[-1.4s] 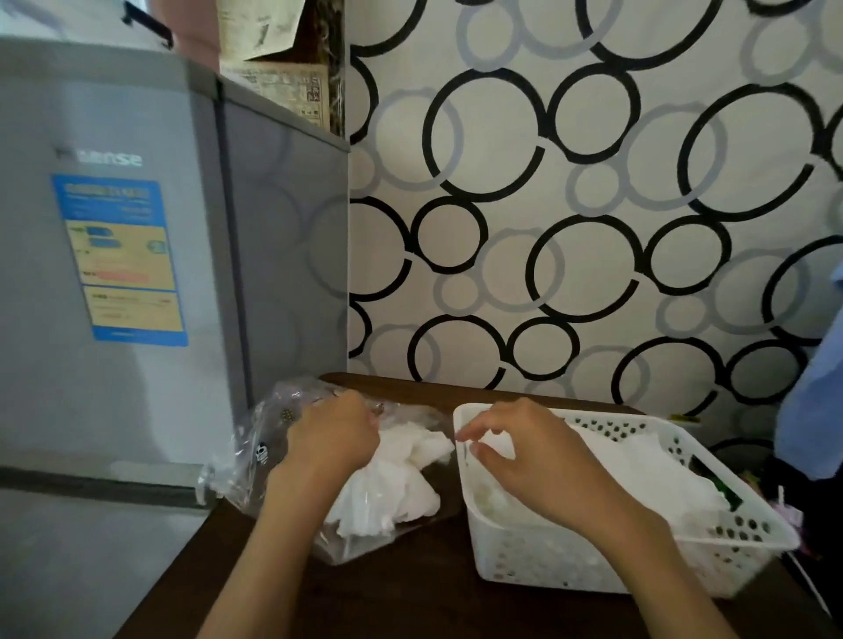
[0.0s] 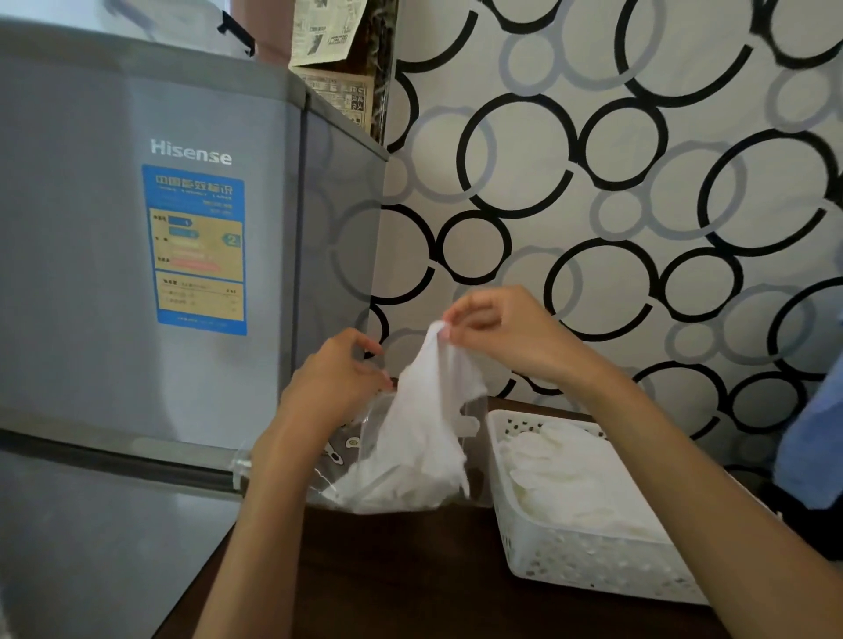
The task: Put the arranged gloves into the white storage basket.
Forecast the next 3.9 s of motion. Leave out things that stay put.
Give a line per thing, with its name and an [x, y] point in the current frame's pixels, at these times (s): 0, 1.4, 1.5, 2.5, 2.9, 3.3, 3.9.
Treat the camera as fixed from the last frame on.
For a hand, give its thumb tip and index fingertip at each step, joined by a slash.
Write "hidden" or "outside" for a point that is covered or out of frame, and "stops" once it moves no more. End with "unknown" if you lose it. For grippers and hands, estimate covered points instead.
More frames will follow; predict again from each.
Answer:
clear plastic bag with cartoon prints: [345, 455] [321, 465] stops
white glove: [424, 408] [518, 444] [524, 448] [586, 437] [598, 445] [571, 420] [578, 457]
left hand: [390, 375]/[384, 354] [509, 359]/[514, 356] [528, 362]/[537, 355] [548, 422]/[532, 422] [556, 406]/[516, 439] [482, 353]/[498, 367] [523, 379]/[518, 385]
right hand: [437, 327]/[434, 323] [509, 412]/[498, 396] [523, 390]/[501, 383] [628, 356]/[617, 365] [656, 352]/[642, 357] [646, 345]/[634, 371] [638, 404]/[639, 429]

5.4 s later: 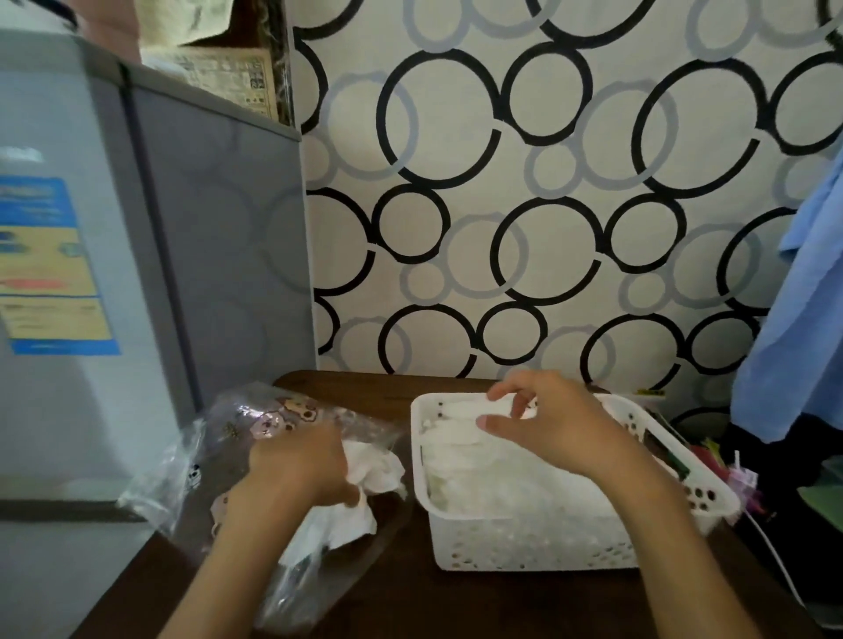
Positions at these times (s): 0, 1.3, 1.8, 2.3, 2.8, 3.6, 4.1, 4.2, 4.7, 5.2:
clear plastic bag with cartoon prints: [237, 481] [228, 495] [237, 494] stops
white glove: hidden [326, 387] [338, 410] [325, 399] [423, 414] [428, 445] [430, 426] [433, 418] [453, 423] [452, 403]
left hand: [359, 487]/[336, 455] [284, 420]/[294, 422] [324, 460]/[340, 360] [351, 379]/[347, 383] [393, 418]/[361, 390] [435, 414]/[440, 413] [441, 402]/[421, 395] [419, 361]/[408, 409] [395, 398]/[384, 399] [363, 352]/[387, 359]
right hand: [470, 412]/[478, 393] [354, 323]/[344, 338] [360, 335]/[349, 350] [347, 391]/[378, 379] [469, 358]/[461, 361] [477, 387]/[455, 375] [479, 347]/[468, 368] [485, 343]/[470, 354] [531, 353]/[527, 350] [540, 309]/[529, 307]

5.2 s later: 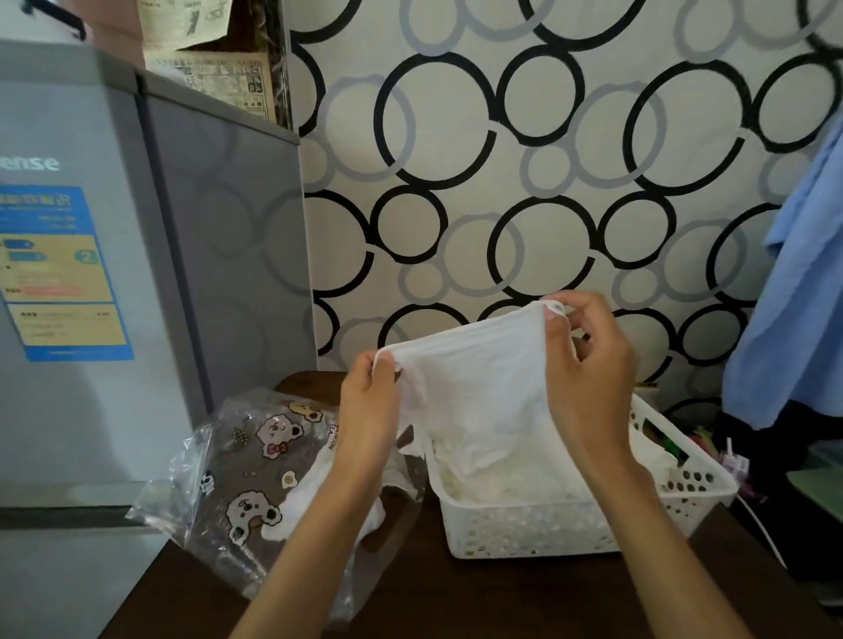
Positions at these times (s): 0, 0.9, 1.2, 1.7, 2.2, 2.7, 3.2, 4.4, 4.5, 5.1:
white glove: [474, 395] [543, 439] [535, 445] stops
white glove: hidden hidden hidden hidden hidden hidden [294, 470] [303, 413] [302, 414] [349, 422]
left hand: [380, 350]/[402, 356] [497, 384]/[480, 383] [507, 367]/[483, 347] [528, 494]/[510, 408] [415, 428]/[394, 414] [299, 434]/[302, 443] [288, 410]/[315, 423] [340, 430]/[342, 389] [345, 437]/[342, 400] [360, 381]/[370, 394]
right hand: [553, 304]/[542, 303] [615, 398]/[621, 396] [625, 378]/[643, 364] [558, 490]/[567, 417] [553, 404]/[553, 381] [374, 438]/[369, 421] [369, 412]/[362, 412] [392, 312]/[392, 312] [393, 306]/[394, 306] [450, 311]/[451, 308]

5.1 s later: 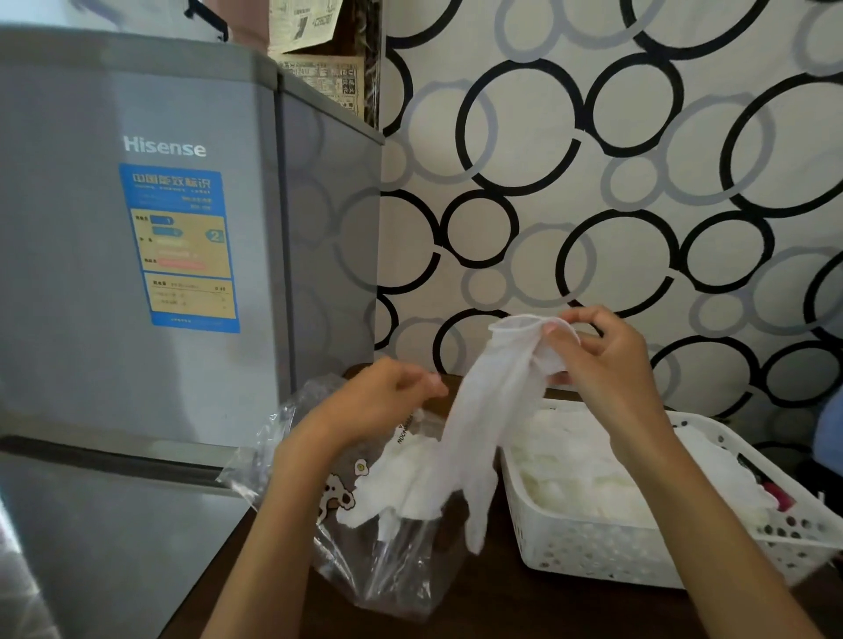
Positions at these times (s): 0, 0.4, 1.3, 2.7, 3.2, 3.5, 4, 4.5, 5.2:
white glove: [485, 415] [530, 417] [521, 433] [664, 408] [630, 464] stops
left hand: [449, 379]/[453, 392] [507, 418]/[480, 395] [513, 348]/[515, 353] [577, 324]/[570, 332] [558, 358]/[562, 356] [554, 439]/[579, 415] [646, 452]/[604, 398] [629, 491]/[581, 420] [404, 435]/[410, 449]
right hand: [549, 319]/[550, 315] [580, 365]/[572, 350] [508, 399]/[518, 372] [707, 347]/[691, 360] [687, 410]/[693, 413] [703, 449]/[694, 422] [683, 433]/[665, 392] [648, 492]/[646, 432] [480, 444]/[467, 413]

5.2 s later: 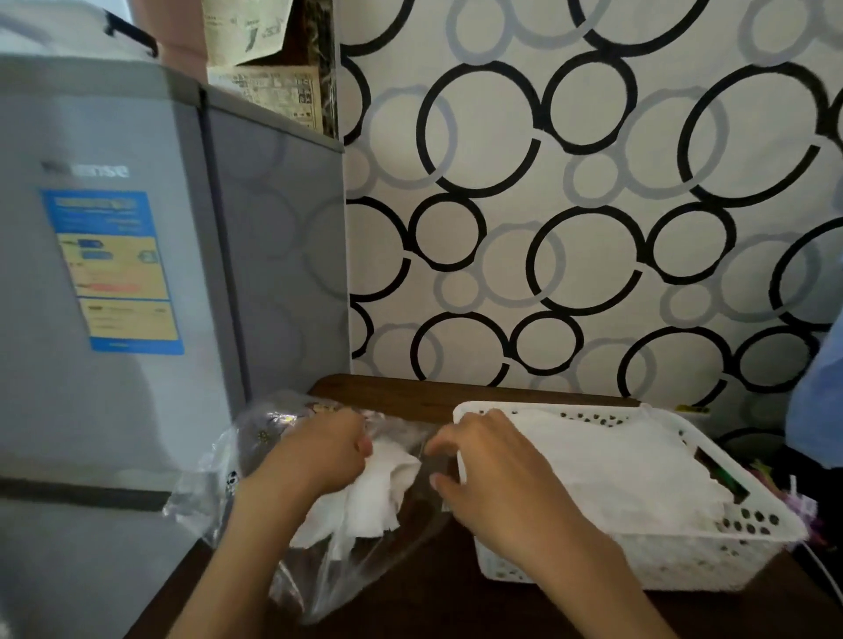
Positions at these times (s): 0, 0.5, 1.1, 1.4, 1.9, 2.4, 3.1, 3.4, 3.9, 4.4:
clear plastic bag with cartoon prints: [296, 507] [247, 499] [282, 481] [289, 479] [291, 483] [283, 484] [290, 493] [283, 493] [279, 496] [276, 508]
white glove: hidden [321, 490] [353, 474] [374, 450] [381, 475] [379, 467] [385, 459] [396, 457] [401, 438] [416, 436]
left hand: [353, 450]/[361, 463] [316, 414]/[331, 422] [337, 386]/[347, 388] [351, 391]/[378, 409] [378, 402]/[391, 394] [398, 393]/[392, 403] [390, 430]/[375, 426] [391, 412]/[389, 413] [384, 407]/[380, 413] [415, 462]/[387, 448]
right hand: [418, 456]/[408, 425] [351, 463]/[327, 436] [373, 457]/[381, 461] [405, 412]/[400, 407] [424, 447]/[398, 430] [407, 440]/[409, 430] [422, 414]/[408, 406] [438, 389]/[421, 378] [431, 401]/[423, 397] [435, 373]/[434, 397]

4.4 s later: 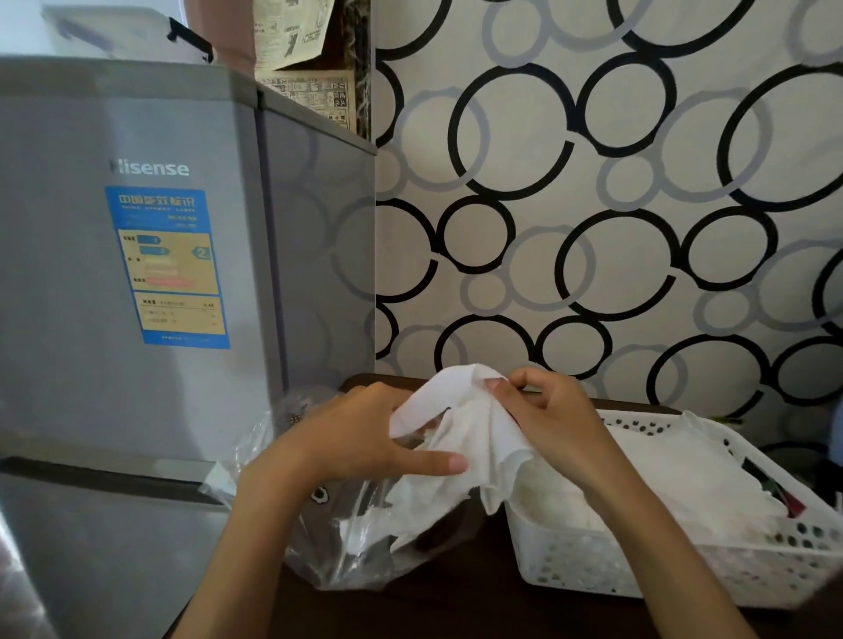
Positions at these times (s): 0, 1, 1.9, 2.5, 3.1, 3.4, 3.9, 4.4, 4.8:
clear plastic bag with cartoon prints: [336, 501] [337, 481] stops
white glove: [468, 435] [463, 426] [537, 463] [572, 394] [764, 348] [706, 401] [671, 463] [683, 474] [683, 474]
left hand: [473, 460]/[435, 446] [353, 317]/[378, 333] [526, 416]/[525, 432] [470, 344]/[490, 358] [548, 277]/[555, 283] [565, 321]/[568, 344] [577, 382]/[553, 378] [626, 521]/[583, 427] [631, 518]/[586, 425]
right hand: [485, 373]/[484, 396] [508, 421]/[499, 398] [541, 381]/[534, 376] [641, 309]/[620, 327] [755, 291]/[747, 284] [699, 357]/[697, 347] [714, 409]/[716, 405] [723, 416]/[710, 385] [647, 534]/[648, 448]

